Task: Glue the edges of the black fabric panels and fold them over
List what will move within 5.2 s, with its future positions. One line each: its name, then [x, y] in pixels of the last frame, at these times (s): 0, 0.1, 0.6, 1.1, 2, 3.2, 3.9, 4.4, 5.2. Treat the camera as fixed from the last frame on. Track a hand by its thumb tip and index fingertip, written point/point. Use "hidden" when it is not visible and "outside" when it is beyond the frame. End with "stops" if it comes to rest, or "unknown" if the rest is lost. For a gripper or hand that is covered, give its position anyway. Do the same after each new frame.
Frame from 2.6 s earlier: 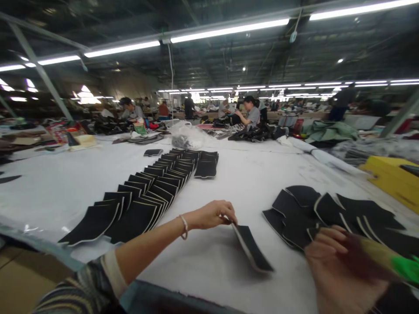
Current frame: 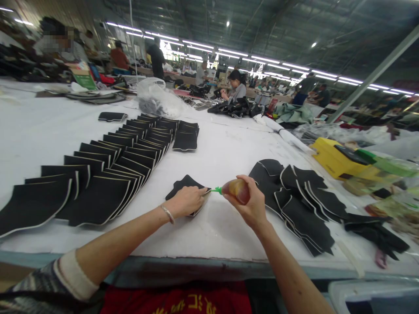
glue bottle with green nozzle: [236, 191] [235, 192] [235, 192] [237, 192] [233, 204] [233, 209] [307, 175] [350, 193] [340, 187]
black fabric panel: [188, 193] [188, 193] [188, 193] [189, 193] [189, 193] [188, 193] [190, 198] [187, 141] [185, 143]
black fabric panel: hidden hidden hidden hidden hidden [252, 189] [252, 189] [252, 189] [238, 195]
left hand: [202, 196]/[208, 191] [202, 196]/[208, 191] [202, 199]/[205, 191] [200, 200]/[205, 191] [200, 200]/[204, 197] [199, 196]/[203, 188] [184, 185]/[180, 186] [183, 144]/[185, 145] [229, 184]/[230, 184]
right hand: [225, 194]/[236, 178] [224, 195]/[234, 179] [229, 192]/[236, 181] [231, 196]/[237, 185] [229, 207]/[234, 191] [231, 207]/[236, 197] [324, 172]/[301, 162] [365, 189]/[354, 179] [361, 190]/[338, 170]

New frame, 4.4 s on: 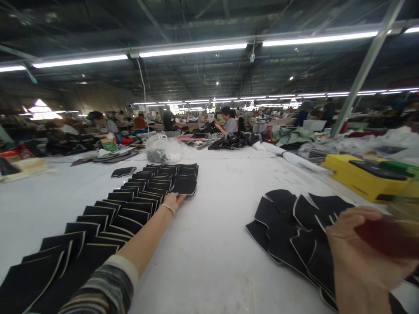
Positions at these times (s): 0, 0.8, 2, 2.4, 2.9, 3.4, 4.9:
glue bottle with green nozzle: [390, 235] [368, 228] [278, 217] [267, 221] [233, 240] [222, 241] [218, 268]
black fabric panel: [259, 234] [241, 249] [193, 259] [175, 252] [175, 251] [173, 252] [172, 255]
left hand: [179, 190]/[181, 190] [228, 234]/[229, 233] [216, 258]/[210, 238] [196, 265]/[195, 259] [191, 249]/[199, 247] [193, 251]/[198, 249] [190, 254]/[196, 249]
right hand: [405, 229]/[384, 212] [401, 231]/[353, 202] [293, 208]/[270, 207] [275, 215]/[265, 211] [225, 244]/[235, 225] [211, 247]/[221, 225] [213, 267]/[221, 248]

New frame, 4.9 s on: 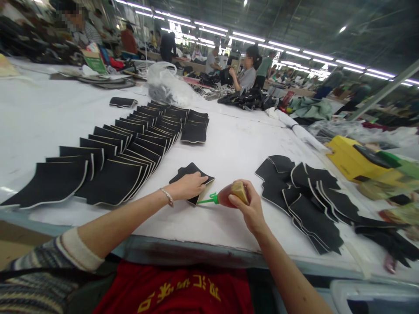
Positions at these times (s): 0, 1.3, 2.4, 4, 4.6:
glue bottle with green nozzle: [233, 194] [238, 191] [319, 181] [315, 181] [312, 178]
black fabric panel: [192, 181] [193, 180] [198, 133] [200, 139] [200, 139]
black fabric panel: [264, 170] [264, 170] [264, 170] [199, 183] [215, 193]
left hand: [205, 184]/[207, 183] [205, 183]/[209, 178] [190, 136]/[190, 139] [201, 173]/[204, 168] [226, 193]/[238, 190]
right hand: [231, 193]/[236, 183] [236, 187]/[240, 181] [342, 181]/[308, 168] [342, 180]/[313, 165] [337, 179]/[307, 166]

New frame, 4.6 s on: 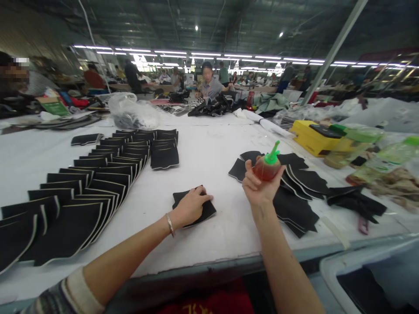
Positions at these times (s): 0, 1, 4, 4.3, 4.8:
glue bottle with green nozzle: [267, 167] [246, 173] [216, 192] [219, 187] [243, 184]
black fabric panel: [194, 206] [173, 195] [173, 197] [173, 197] [177, 202]
left hand: [199, 204]/[213, 197] [186, 205]/[188, 204] [184, 202]/[190, 193] [184, 201]/[191, 194] [168, 192]/[166, 188]
right hand: [286, 163]/[259, 158] [257, 162]/[246, 165] [211, 196]/[217, 182] [212, 191]/[220, 177] [249, 172]/[235, 177]

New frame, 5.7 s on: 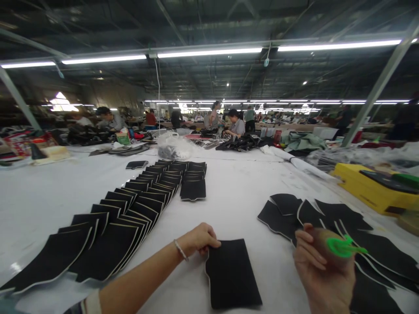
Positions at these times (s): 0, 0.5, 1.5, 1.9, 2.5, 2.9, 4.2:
glue bottle with green nozzle: [329, 249] [335, 250] [369, 261] [354, 257] [299, 241] [270, 250] [235, 249]
black fabric panel: [232, 272] [194, 189] [190, 197] stops
black fabric panel: [276, 219] [276, 219] [280, 217] [248, 239] [193, 258] [190, 257] [184, 251]
left hand: [219, 244]/[214, 240] [188, 196]/[185, 195] [283, 228]/[266, 206] [234, 223]/[246, 219] [203, 284]/[203, 262] [196, 285]/[201, 275] [201, 257]/[205, 254]
right hand: [351, 251]/[312, 227] [356, 254]/[317, 227] [400, 269]/[354, 237] [390, 262]/[338, 231] [318, 237]/[291, 225] [278, 243]/[267, 234] [222, 258]/[233, 231]

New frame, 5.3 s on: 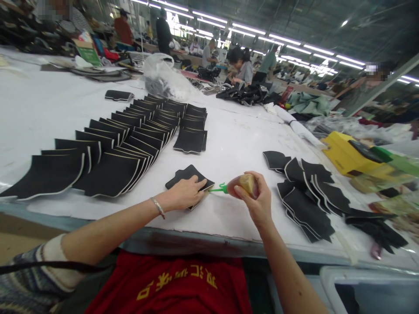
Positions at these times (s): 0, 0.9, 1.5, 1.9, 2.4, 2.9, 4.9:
glue bottle with green nozzle: [243, 187] [237, 198] [232, 204] [242, 188] [274, 188] [305, 191] hidden
black fabric panel: [190, 183] [190, 184] [190, 183] [191, 182] [194, 185] [198, 142] [197, 135]
left hand: [203, 192]/[206, 186] [200, 193]/[196, 198] [200, 193]/[198, 198] [199, 192]/[200, 193] [183, 179]/[179, 172] [182, 149]/[182, 146] [260, 163]/[263, 163]
right hand: [235, 188]/[243, 176] [232, 199]/[240, 186] [228, 205]/[236, 188] [237, 189]/[246, 177] [285, 180]/[269, 175] [313, 191]/[292, 176] unknown

